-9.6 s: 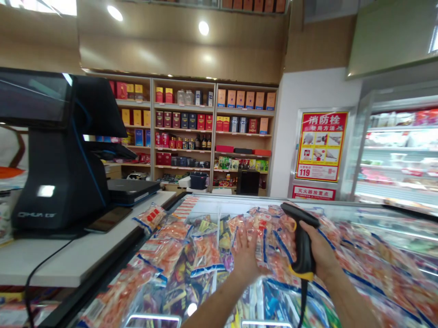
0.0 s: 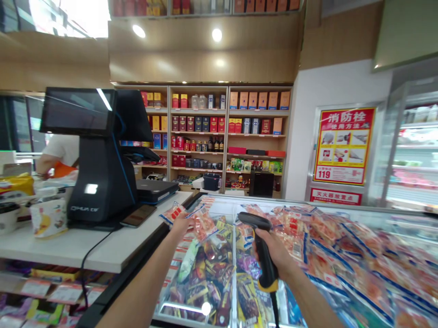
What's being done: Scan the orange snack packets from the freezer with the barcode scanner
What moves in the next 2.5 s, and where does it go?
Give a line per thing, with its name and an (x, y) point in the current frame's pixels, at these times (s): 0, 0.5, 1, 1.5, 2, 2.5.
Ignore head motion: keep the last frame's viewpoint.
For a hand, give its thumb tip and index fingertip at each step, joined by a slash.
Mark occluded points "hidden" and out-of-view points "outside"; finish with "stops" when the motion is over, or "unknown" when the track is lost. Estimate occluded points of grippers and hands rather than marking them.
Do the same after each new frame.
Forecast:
black and yellow barcode scanner: (262, 248) (257, 246) (271, 231) (292, 231) (282, 233) (270, 237)
orange snack packet with blue edges: (203, 223) (211, 226) (220, 228) (230, 231) stops
orange snack packet with blue edges: (174, 214) (174, 214) (174, 214) (174, 214) (176, 214) (198, 221)
right hand: (257, 229)/(256, 244) (253, 226)/(251, 241) (267, 215)/(266, 228) (287, 216)/(288, 226) (277, 217)/(276, 227) (266, 220)/(264, 234)

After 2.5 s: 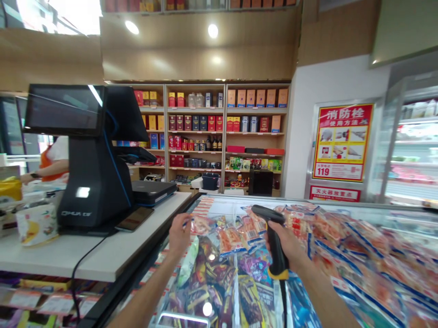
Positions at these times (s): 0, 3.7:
black and yellow barcode scanner: (274, 241) (254, 247)
right hand: (268, 222)/(267, 237) (252, 226)/(249, 238)

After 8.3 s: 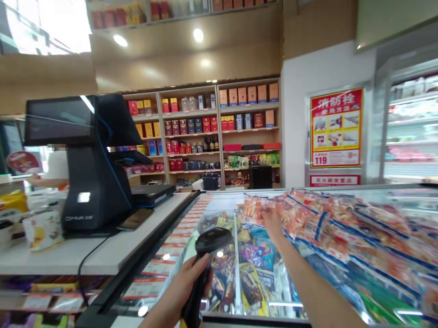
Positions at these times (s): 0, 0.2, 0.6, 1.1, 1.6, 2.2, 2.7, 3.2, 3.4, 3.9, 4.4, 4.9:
black and yellow barcode scanner: (203, 271) (201, 273) (187, 275) (163, 249) (148, 238) (192, 243) (194, 244) (202, 245) (202, 245) (178, 239) (178, 241) (200, 245)
orange snack packet with blue edges: (255, 210) (254, 211) (249, 214) (223, 222) (186, 215) (178, 222) stops
small snack packet with orange label: hidden hidden hidden hidden (227, 212) (240, 215) (241, 210) (241, 212) (240, 212) (205, 228) (198, 231) hidden
left hand: (209, 255)/(211, 271) (208, 256)/(208, 272) (198, 258)/(196, 277) (173, 231)/(173, 244) (155, 224)/(158, 233) (201, 224)/(201, 235) (201, 227)/(204, 239) (212, 231)/(210, 245) (211, 231)/(210, 246) (185, 222)/(187, 233) (186, 227)/(187, 239) (207, 229)/(208, 245)

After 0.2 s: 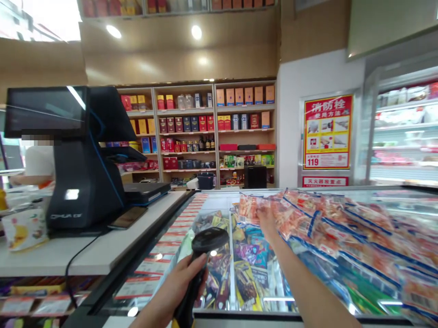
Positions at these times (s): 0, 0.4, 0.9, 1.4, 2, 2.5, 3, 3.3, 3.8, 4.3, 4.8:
black and yellow barcode scanner: (199, 270) (184, 273) (160, 248) (144, 236) (189, 241) (192, 242) (199, 242) (199, 242) (175, 237) (175, 239) (197, 243)
orange snack packet with blue edges: (251, 209) (246, 212) (220, 220) (182, 213) (174, 221) stops
small snack packet with orange label: hidden hidden hidden (224, 209) (237, 213) (238, 207) (239, 209) (238, 209) (202, 226) (195, 229) hidden
left hand: (206, 253)/(206, 269) (196, 255)/(194, 274) (170, 229)/(169, 242) (151, 222)/(154, 232) (199, 222)/(199, 233) (199, 225)/(201, 237) (209, 228)/(208, 242) (209, 228)/(208, 243) (182, 220)/(184, 231) (183, 225)/(184, 237) (205, 227)/(206, 243)

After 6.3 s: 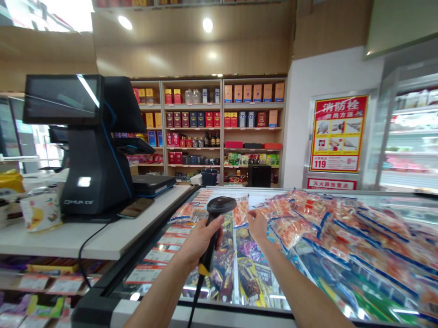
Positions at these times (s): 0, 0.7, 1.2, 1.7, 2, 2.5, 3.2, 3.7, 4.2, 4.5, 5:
black and yellow barcode scanner: (214, 231) (187, 230) (221, 237) (230, 244) (220, 242) (213, 243) (218, 236) (204, 232) (204, 235) (206, 236) (198, 233)
orange snack packet with blue edges: (240, 211) (204, 215) (208, 215) (208, 215) (208, 215) (208, 215) (208, 215) hidden hidden hidden hidden
orange snack packet with blue edges: (289, 231) (289, 231) (289, 231) (285, 235) (273, 241) (251, 239) (247, 211) (242, 210) (237, 211) (235, 212) (232, 212)
left hand: (223, 215)/(221, 233) (197, 216)/(196, 230) (231, 222)/(229, 237) (241, 228)/(239, 244) (232, 227)/(228, 242) (223, 226)/(220, 242) (229, 222)/(227, 239) (214, 217)/(212, 233) (213, 223)/(213, 239) (216, 221)/(215, 237) (209, 218)/(208, 235)
right hand: (250, 214)/(248, 214) (217, 212)/(213, 209) (264, 215)/(259, 208) (285, 222)/(289, 212) (271, 227)/(277, 228) (261, 230)/(262, 234) (259, 220)/(258, 222) (252, 217)/(252, 218) (247, 217)/(248, 219) (246, 218)/(247, 219) (243, 217)/(245, 219)

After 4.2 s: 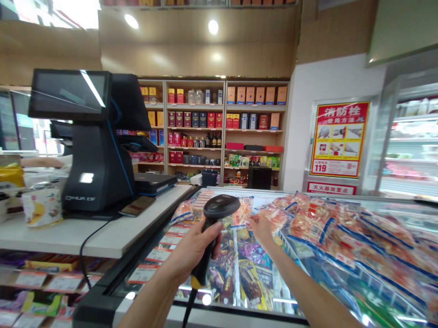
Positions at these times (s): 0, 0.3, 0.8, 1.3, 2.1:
black and yellow barcode scanner: (211, 235) (213, 236) (205, 233) (150, 247) (204, 246)
orange snack packet with blue edges: (242, 212) (240, 213) (238, 213) (201, 227) (185, 225)
left hand: (221, 223)/(219, 239) (224, 222)/(222, 238) (216, 218)/(215, 235) (164, 228)/(164, 244) (216, 231)/(213, 248)
right hand: (250, 218)/(251, 220) (249, 219)/(250, 221) (247, 219)/(248, 220) (214, 229)/(214, 231) (281, 213)/(288, 207)

